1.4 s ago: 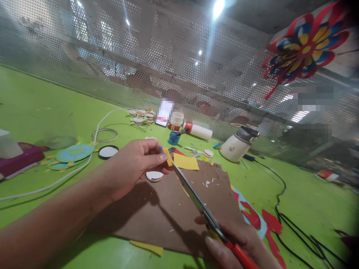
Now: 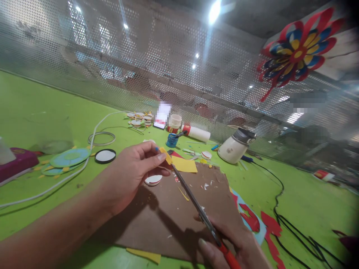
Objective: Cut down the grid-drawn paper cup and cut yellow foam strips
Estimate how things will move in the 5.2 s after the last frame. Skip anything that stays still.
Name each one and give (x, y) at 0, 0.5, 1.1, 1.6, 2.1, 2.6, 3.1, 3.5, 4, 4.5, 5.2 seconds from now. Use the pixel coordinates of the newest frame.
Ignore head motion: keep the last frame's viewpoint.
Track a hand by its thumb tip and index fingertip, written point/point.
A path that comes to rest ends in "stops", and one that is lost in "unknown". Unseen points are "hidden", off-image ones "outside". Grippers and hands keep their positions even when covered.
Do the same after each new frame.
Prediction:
large scissors with red and yellow handles: hidden hidden (202, 211) (201, 222) (205, 230) stops
small yellow foam strips: (167, 156) (167, 156) (166, 155) (178, 170) (184, 184) (187, 189) (185, 191) (184, 189) (184, 190) (185, 194) (184, 195)
left hand: (171, 156)/(168, 161) (172, 156)/(167, 160) (172, 153)/(165, 158) (181, 168)/(178, 175) (187, 185)/(184, 185) (193, 192)/(184, 194) (195, 197)/(186, 197) (194, 193)/(184, 194) (191, 193)/(183, 194) (190, 196)/(183, 200) (190, 198)/(180, 201)

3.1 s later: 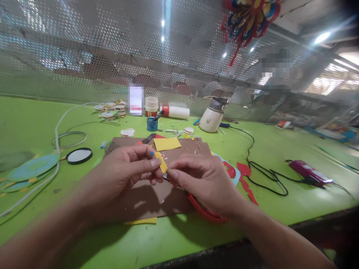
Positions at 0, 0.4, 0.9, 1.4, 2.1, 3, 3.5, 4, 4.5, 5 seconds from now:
small yellow foam strips: (161, 162) (160, 161) (160, 162) (162, 165) (162, 166) (156, 165) (160, 174) (162, 168) (158, 157) (151, 150)
left hand: (169, 164)/(162, 167) (168, 161)/(160, 165) (167, 162)/(161, 166) (167, 165)/(162, 171) (167, 167)/(161, 173) (162, 179)/(159, 179) (169, 173)/(157, 186) (169, 167)/(163, 172) (163, 160)/(161, 160) (156, 149)/(154, 152)
right hand: (169, 173)/(163, 180) (172, 174)/(164, 179) (174, 173)/(171, 172) (167, 172)/(167, 187) (166, 172)/(167, 183) (168, 179)/(163, 181) (169, 183)/(168, 187) (165, 173)/(169, 180) (173, 165)/(168, 172) (203, 199)/(189, 188)

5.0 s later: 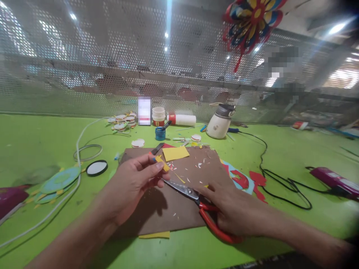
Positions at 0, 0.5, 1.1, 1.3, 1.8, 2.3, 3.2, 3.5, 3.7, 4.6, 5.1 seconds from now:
large scissors with red and yellow handles: (194, 196) (193, 195) (190, 192) (190, 192) (189, 194) (190, 193) (192, 196) (192, 196) (192, 195) (191, 157) (196, 160)
small yellow foam strips: (162, 164) (153, 153) (157, 158) (158, 159) (157, 159) (158, 159) (157, 161) (156, 162) (157, 163) (179, 184) (180, 180)
left hand: (167, 163)/(165, 166) (159, 153)/(159, 158) (160, 156)/(160, 160) (160, 157)/(160, 162) (161, 159)/(163, 163) (162, 159)/(164, 164) (163, 161)/(165, 167) (162, 162)/(162, 168) (163, 162)/(161, 169) (187, 189)/(179, 198) (185, 186)/(179, 189)

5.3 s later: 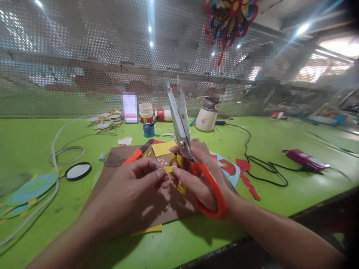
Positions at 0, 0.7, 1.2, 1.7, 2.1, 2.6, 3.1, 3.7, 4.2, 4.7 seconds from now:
large scissors with red and yellow handles: (186, 149) (187, 150) (170, 174) (170, 181) (170, 182) (172, 183) (174, 181) (192, 154) (188, 154) (185, 152)
small yellow foam strips: (168, 170) (171, 170) (135, 142) (138, 145) (139, 146) (140, 146) (140, 147) (171, 179) stops
left hand: (171, 171)/(166, 173) (173, 170)/(170, 171) (135, 140)/(137, 145) (137, 144)/(139, 147) (137, 147)/(140, 146) (138, 147)/(143, 146) (138, 145)/(144, 147) (178, 179)/(171, 190) (181, 186)/(180, 186) (181, 184)/(182, 182)
right hand: (177, 170)/(171, 155) (176, 170)/(171, 153) (164, 192)/(156, 183) (165, 204)/(153, 184) (166, 206)/(156, 188) (164, 207)/(158, 188) (164, 201)/(160, 190) (183, 176)/(176, 161) (176, 179)/(172, 162) (175, 176)/(171, 170)

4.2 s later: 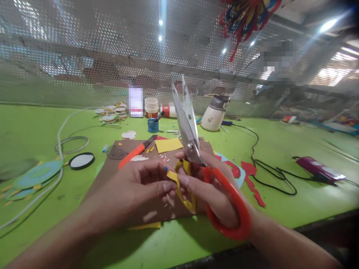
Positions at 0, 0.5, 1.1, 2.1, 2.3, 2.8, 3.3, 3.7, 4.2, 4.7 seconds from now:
large scissors with red and yellow handles: (193, 152) (190, 150) (190, 151) (192, 155) (193, 155) (194, 156) (190, 159) (194, 157) (157, 193) (182, 168)
small yellow foam strips: (173, 176) (174, 176) (175, 177) (173, 177) (174, 178) (174, 178) (174, 176) (176, 175) (171, 173) (167, 171)
left hand: (183, 186)/(182, 185) (184, 183)/(185, 182) (183, 184)/(185, 187) (180, 184)/(180, 182) (180, 185)/(178, 182) (181, 185)/(178, 180) (177, 177)/(171, 183) (174, 174)/(172, 172) unknown
right hand: (179, 178)/(176, 159) (178, 175)/(174, 168) (180, 177)/(173, 164) (179, 176)/(173, 161) (181, 174)/(174, 162) (181, 178)/(175, 162) (179, 184)/(172, 165) (185, 180)/(177, 161) (172, 192)/(158, 174) (182, 179)/(172, 161)

